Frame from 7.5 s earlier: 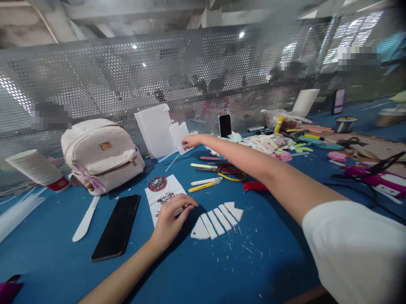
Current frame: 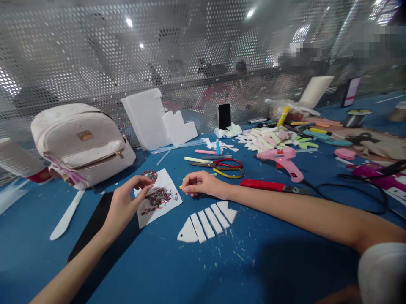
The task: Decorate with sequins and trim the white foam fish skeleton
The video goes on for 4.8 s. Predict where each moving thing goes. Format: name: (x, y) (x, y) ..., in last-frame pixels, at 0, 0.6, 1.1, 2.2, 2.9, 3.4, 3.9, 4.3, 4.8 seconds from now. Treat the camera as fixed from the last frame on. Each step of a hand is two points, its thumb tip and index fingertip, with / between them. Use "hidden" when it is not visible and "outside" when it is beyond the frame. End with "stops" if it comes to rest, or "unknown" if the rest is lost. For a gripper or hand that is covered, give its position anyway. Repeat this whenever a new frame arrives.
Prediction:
left hand: (153, 186)/(152, 185) (162, 198)/(163, 202) (150, 202)/(150, 204) (150, 207)/(150, 211) (151, 205)/(149, 209) (149, 204)/(149, 207) (150, 205)/(149, 209) (155, 208)/(155, 212) (155, 208)/(155, 212)

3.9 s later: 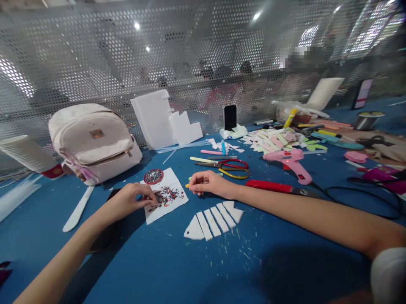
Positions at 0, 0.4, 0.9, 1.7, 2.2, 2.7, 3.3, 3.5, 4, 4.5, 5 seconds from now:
left hand: (157, 202)/(156, 206) (162, 206)/(162, 209) (162, 206)/(162, 209) (160, 195)/(159, 200) (179, 200)/(173, 201) (189, 196)/(182, 190) (190, 198)/(182, 191) (190, 199)/(182, 192) (190, 199)/(182, 191) (190, 200)/(181, 191) (193, 197)/(182, 190)

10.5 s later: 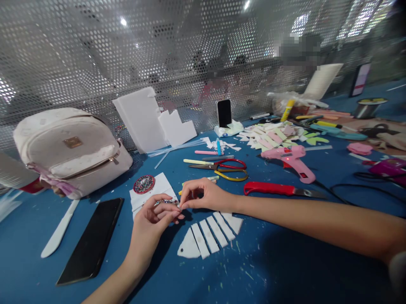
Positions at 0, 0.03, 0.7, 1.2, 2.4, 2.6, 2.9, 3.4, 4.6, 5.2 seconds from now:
left hand: (179, 209)/(170, 200) (179, 208)/(170, 200) (183, 209)/(173, 202) (181, 208)/(171, 201) (180, 210)/(174, 203) (180, 210)/(173, 202) (182, 211)/(174, 202) (179, 210)/(174, 203) (186, 225)/(188, 231) (181, 210)/(179, 213)
right hand: (183, 210)/(183, 208) (183, 210)/(183, 208) (182, 210)/(184, 208) (182, 210)/(184, 207) (181, 213)/(182, 210) (182, 215)/(178, 212) (183, 216)/(181, 213) (181, 202)/(184, 198) (197, 164)/(200, 167) (182, 194)/(180, 192)

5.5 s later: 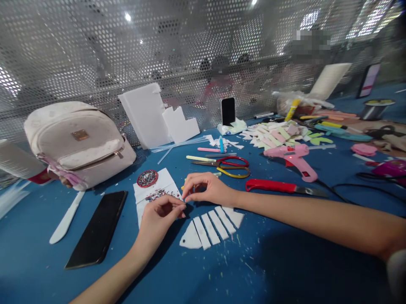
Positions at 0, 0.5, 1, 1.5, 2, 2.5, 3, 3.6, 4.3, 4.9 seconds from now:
red utility knife: (284, 187) (284, 187) (284, 187) (284, 187) (284, 187) (284, 187) (285, 190) (278, 205) (277, 209) (279, 210)
left hand: (186, 205)/(184, 208) (187, 205)/(183, 207) (184, 204)/(179, 197) (185, 204)/(177, 194) (170, 197)/(173, 189) (168, 202)/(179, 198) (200, 235)/(217, 229) (244, 269)/(241, 226) unknown
right hand: (186, 202)/(184, 199) (186, 203)/(184, 203) (185, 199)/(185, 198) (186, 202)/(186, 201) (185, 195)/(184, 193) (221, 179)/(209, 166) (265, 194)/(264, 185) (254, 205)/(242, 191) (254, 208)/(237, 200) (257, 209)/(236, 203)

